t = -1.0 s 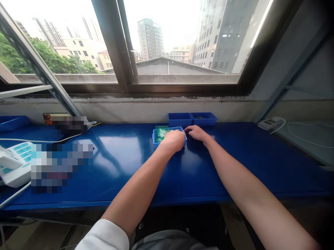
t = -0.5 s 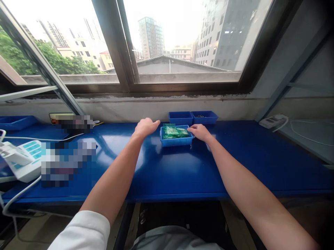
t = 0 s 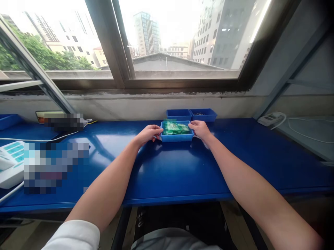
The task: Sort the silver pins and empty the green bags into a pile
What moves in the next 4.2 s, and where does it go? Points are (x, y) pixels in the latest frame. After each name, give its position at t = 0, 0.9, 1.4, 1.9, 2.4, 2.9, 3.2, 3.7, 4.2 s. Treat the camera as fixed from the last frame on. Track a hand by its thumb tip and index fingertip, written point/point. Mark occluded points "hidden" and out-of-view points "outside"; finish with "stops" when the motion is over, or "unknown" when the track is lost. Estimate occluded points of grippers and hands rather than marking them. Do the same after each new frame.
blue plastic bin: (177, 133) (178, 124) (178, 125) (178, 117) (168, 113) (146, 120) (148, 121) (147, 117) (147, 117)
bunch of small green bags: (176, 128) (179, 148) stops
left hand: (165, 130)/(161, 132) (164, 133)/(163, 131) (163, 134)/(162, 133) (162, 126)/(160, 115) (156, 122)/(158, 120) (141, 125)/(139, 123) (142, 123)/(137, 118) (154, 126)/(150, 118) (161, 122)/(159, 113)
right hand: (188, 125)/(188, 125) (192, 128)/(195, 126) (194, 131)/(199, 128) (190, 122)/(194, 120) (187, 120)/(189, 117) (186, 128)/(188, 125) (185, 128)/(188, 125) (186, 128)/(187, 130) (185, 128)/(186, 129)

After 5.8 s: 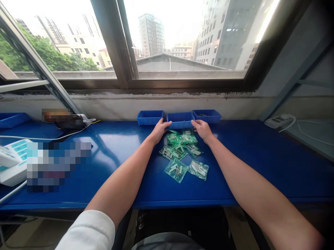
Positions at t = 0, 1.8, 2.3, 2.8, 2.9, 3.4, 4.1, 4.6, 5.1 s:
blue plastic bin: (181, 121) (189, 121) (192, 121) (192, 121) (191, 121) (182, 122) (188, 117) (189, 119) (179, 117)
bunch of silver pins: hidden (188, 127) (190, 127) (190, 125) (190, 124) (182, 134) (171, 148) stops
left hand: (171, 122)/(165, 117) (177, 122)/(170, 112) (208, 171)/(210, 153) (199, 153)/(196, 136) (199, 150)/(194, 133) (192, 142)/(187, 128) (189, 137)/(186, 127) (178, 130)/(177, 125) (174, 126)/(170, 125)
right hand: (191, 121)/(192, 122) (199, 120)/(198, 121) (201, 120)/(201, 120) (200, 120)/(201, 119) (199, 120)/(201, 120) (190, 129)/(193, 123) (195, 125)/(199, 117) (204, 112)/(197, 115) (187, 126)/(189, 125)

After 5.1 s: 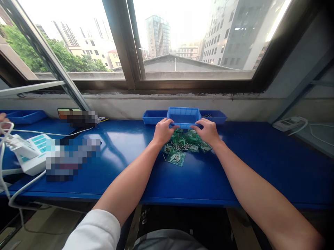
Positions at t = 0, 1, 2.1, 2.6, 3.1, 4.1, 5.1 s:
blue plastic bin: (184, 117) (183, 115) (182, 118) (182, 118) (182, 118) (182, 118) (175, 118)
blue plastic bin: (213, 117) (213, 117) (213, 117) (213, 117) (213, 117) (213, 121) (198, 115)
bunch of silver pins: (209, 116) (209, 116) (209, 116) hidden hidden (209, 121) (197, 117)
left hand: (178, 125)/(175, 124) (182, 134)/(177, 129) (175, 150)/(170, 135) (174, 123)/(170, 128) (175, 128)/(172, 127) (176, 129)/(174, 127) (166, 122)/(163, 116)
right hand: (192, 126)/(193, 125) (188, 118)/(192, 118) (185, 151)/(187, 131) (202, 125)/(207, 116) (200, 128)/(203, 117) (205, 127)/(211, 123) (194, 124)/(199, 120)

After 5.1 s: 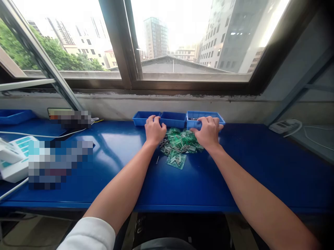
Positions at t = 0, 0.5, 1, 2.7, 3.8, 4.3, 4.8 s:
blue plastic bin: (205, 120) (203, 124) (202, 127) (185, 124) (190, 128) (186, 127) (184, 125)
bunch of silver pins: (196, 119) hidden hidden (182, 126) (188, 131) (185, 133) (184, 140)
left hand: (164, 123)/(161, 118) (163, 130)/(162, 119) (166, 131)/(163, 120) (171, 120)/(174, 118) (179, 134)/(180, 133) (177, 138)/(179, 138) (176, 139)/(178, 139)
right hand: (193, 126)/(198, 122) (191, 128)/(196, 126) (190, 131)/(195, 126) (199, 115)/(193, 119) (200, 122)/(201, 121) (196, 124)/(199, 122) (193, 126)/(197, 121)

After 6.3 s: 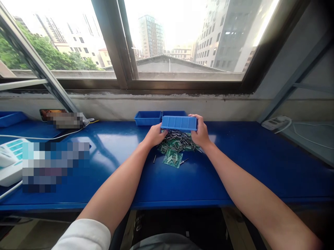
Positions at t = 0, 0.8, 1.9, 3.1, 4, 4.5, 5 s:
blue plastic bin: (179, 124) (176, 116) (208, 120) hidden (201, 118) stops
bunch of small green bags: (176, 148) (176, 148) (176, 148) (176, 148) (177, 145) (177, 142) (178, 139)
bunch of silver pins: (180, 141) (180, 141) (180, 141) (180, 141) (179, 139) (178, 136) (178, 133)
left hand: (166, 131)/(168, 128) (162, 120)/(162, 124) (165, 128)/(162, 124) (154, 125)/(147, 117) (177, 150)/(176, 129) (178, 141)/(177, 132) (173, 137)/(172, 131)
right hand: (191, 128)/(191, 117) (188, 123)/(193, 114) (213, 120)/(221, 115) unknown

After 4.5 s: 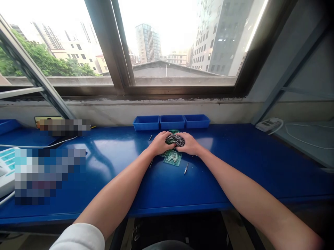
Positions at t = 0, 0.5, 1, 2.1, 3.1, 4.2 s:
bunch of silver pins: (175, 140) (175, 138) (175, 142) (180, 149) (182, 148) (188, 152)
left hand: (175, 145)/(174, 137) (170, 141)/(169, 136) (175, 149)/(172, 133) (170, 141)/(171, 138) (171, 137)/(173, 136) (169, 152)/(166, 134)
right hand: (177, 148)/(174, 136) (179, 140)/(180, 137) (178, 149)/(178, 130) (184, 142)/(180, 133) (180, 137)/(179, 131) (179, 142)/(182, 134)

